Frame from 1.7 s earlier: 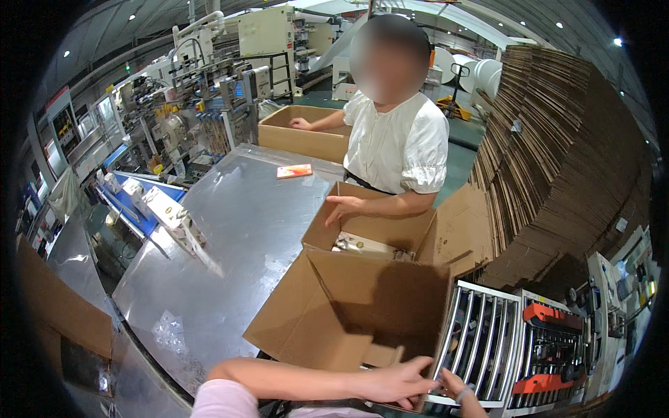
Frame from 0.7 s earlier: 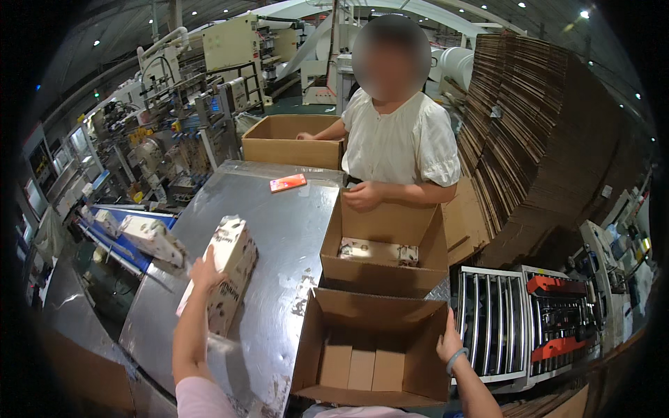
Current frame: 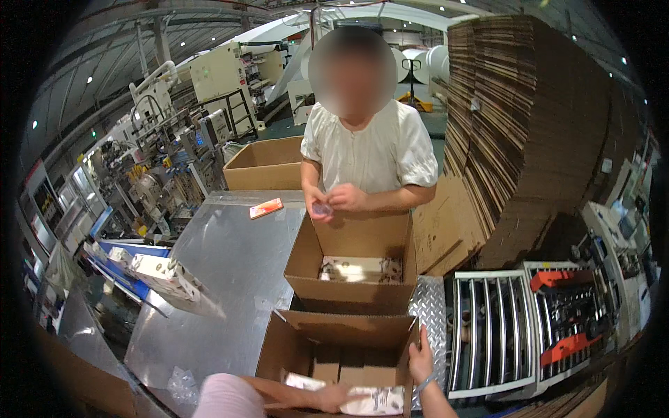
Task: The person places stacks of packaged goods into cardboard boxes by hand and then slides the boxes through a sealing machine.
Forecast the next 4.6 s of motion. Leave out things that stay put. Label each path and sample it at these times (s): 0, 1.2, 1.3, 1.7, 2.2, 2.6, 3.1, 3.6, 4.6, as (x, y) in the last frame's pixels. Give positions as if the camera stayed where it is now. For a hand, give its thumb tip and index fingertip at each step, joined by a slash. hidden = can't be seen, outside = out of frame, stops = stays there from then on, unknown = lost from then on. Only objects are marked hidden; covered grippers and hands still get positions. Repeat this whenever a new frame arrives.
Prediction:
floral tissue pack: (167, 278) (226, 316) (228, 312) (239, 310) (285, 266) (400, 368) (353, 377) (358, 381) (344, 377)
floral tissue pack: (120, 257) (120, 257) (148, 265) (179, 293) (173, 272) (317, 367) (353, 350) (349, 357) (349, 357)
small clear plastic adhesive hooks: hidden hidden hidden hidden hidden hidden hidden (176, 380) (232, 367)
left hand: (343, 408)/(364, 388) (212, 295)/(211, 280) (180, 274)/(175, 264) (208, 317)/(202, 302) (215, 359)/(211, 323) (295, 402)/(309, 349) (352, 351)/(352, 348) (278, 355)/(281, 341) (235, 359)/(241, 359)
right hand: (413, 345)/(425, 327) (232, 331)/(248, 299) (227, 327)/(245, 298) (228, 309)/(240, 304) (257, 370)/(251, 345) outside/(310, 407) (346, 395)/(351, 392) (374, 381)/(381, 360) (257, 371)/(253, 345)

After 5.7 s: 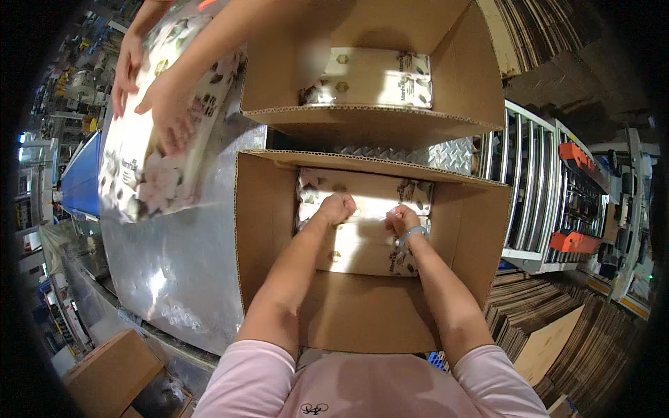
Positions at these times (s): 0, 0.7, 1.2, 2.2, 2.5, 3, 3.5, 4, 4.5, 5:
brown cardboard box: (366, 251) (378, 260) (377, 223) (373, 233) (374, 233) (375, 233) (372, 229) (371, 232) (375, 229) (382, 224)
left hand: (350, 206)/(351, 208) (311, 214)/(296, 195) (177, 280)/(163, 283) (179, 273)/(163, 272) (173, 275)/(166, 279) (180, 269)/(167, 267) (185, 264)/(177, 262) (181, 273)/(175, 271) (166, 249)/(173, 233) (230, 202)/(244, 184)
right hand: (389, 210)/(392, 212) (424, 210)/(421, 188) (482, 208)/(506, 181) (462, 225)/(493, 195) (465, 224)/(496, 195) (471, 224)/(499, 195) (468, 222)/(495, 195) (467, 225)/(497, 195) (466, 227)/(496, 198) (478, 237)/(500, 208)

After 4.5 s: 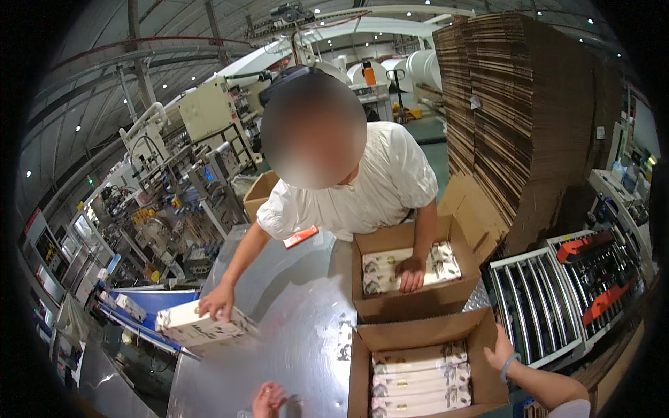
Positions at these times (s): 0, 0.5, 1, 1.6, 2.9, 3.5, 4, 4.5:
brown cardboard box: (426, 368) (430, 355) (434, 362) (438, 358) (430, 349) (452, 363) (472, 359) (429, 363)
floral tissue pack: (131, 307) (131, 307) (131, 307) (131, 307) (242, 332) (377, 324) (424, 406) (421, 408)
floral tissue pack: hidden hidden (210, 314) (210, 314) (210, 314) (210, 314) (210, 314) (202, 326)
left hand: (267, 389)/(271, 383) (327, 367)/(335, 359) (354, 370)/(349, 369) (355, 372)/(348, 366) (234, 343)/(217, 318) (325, 385)/(291, 336) (420, 417)/(444, 394) (236, 298)/(219, 290)
right hand: (487, 349)/(500, 323) (496, 350)/(503, 326) (492, 351)/(498, 328) (492, 352)/(496, 329) (501, 352)/(504, 328) (491, 346)/(495, 321) (489, 344)/(493, 320) (493, 347)/(503, 322)

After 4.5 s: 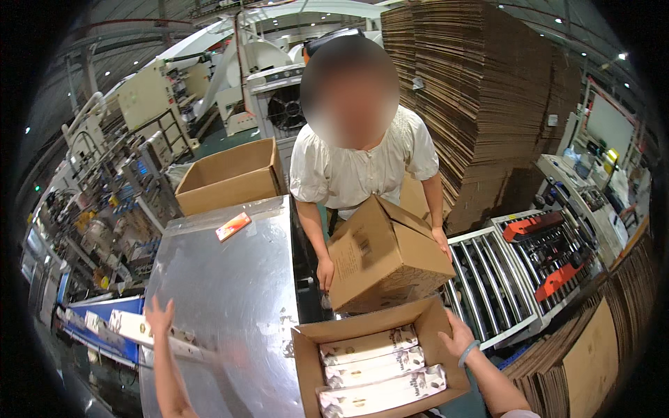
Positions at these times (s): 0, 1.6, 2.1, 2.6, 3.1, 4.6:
brown cardboard box: (378, 361) (455, 353) (455, 353) (455, 353) (455, 353) (514, 288)
floral tissue pack: (157, 334) (241, 356) (406, 342) (384, 377) (384, 366) hidden
floral tissue pack: (97, 325) (223, 365) (296, 348) (382, 340) (372, 341) hidden
left hand: (185, 300)/(167, 292) (223, 362)/(222, 355) (280, 410)/(267, 368) (379, 348)/(380, 319) (404, 358)/(405, 337) (404, 358)/(392, 356)
right hand: (447, 335)/(455, 310) (261, 366)/(264, 338) (367, 416)/(346, 391) (368, 384)/(367, 388) (451, 359)/(444, 345) (489, 278)/(487, 282)

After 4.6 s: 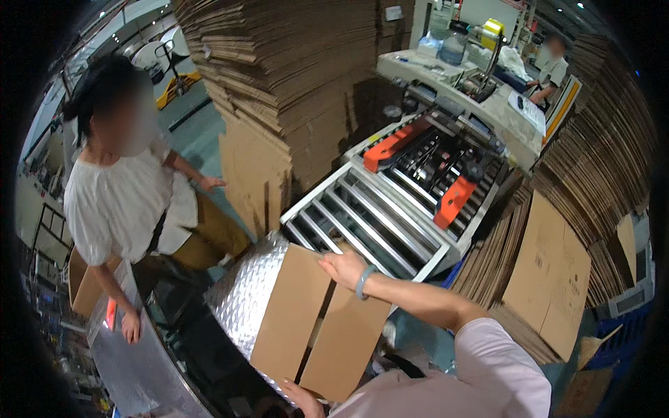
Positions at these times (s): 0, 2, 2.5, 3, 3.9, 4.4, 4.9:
brown cardboard box: (319, 319) (455, 262) hidden hidden hidden hidden hidden
brown cardboard box: hidden hidden outside outside (241, 410) (299, 331) (248, 390)
left hand: (281, 379)/(276, 374) (281, 387)/(277, 376) outside outside (257, 409)/(247, 381) (266, 380)/(260, 383) (328, 396)/(306, 377)

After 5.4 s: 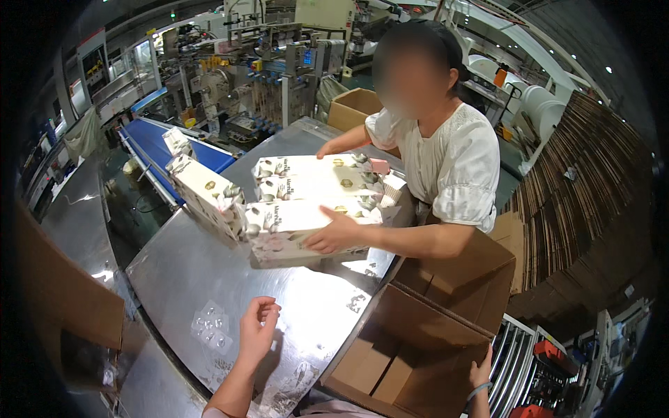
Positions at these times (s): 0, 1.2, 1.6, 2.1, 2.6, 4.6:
floral tissue pack: (207, 196) (303, 236) (402, 368) (366, 389) (357, 380) (357, 380)
floral tissue pack: (179, 144) (179, 144) (179, 144) (179, 144) (212, 180) (382, 365)
left hand: (279, 312)/(277, 301) (305, 269)/(318, 221) (393, 389)/(421, 355) (387, 389)/(395, 388) (205, 174)/(197, 164) (374, 369)/(393, 365)
right hand: (474, 362)/(492, 341) (469, 365)/(480, 350) (472, 352)/(477, 342) (462, 362)/(474, 347) (456, 352)/(467, 332) (458, 358)/(470, 344)

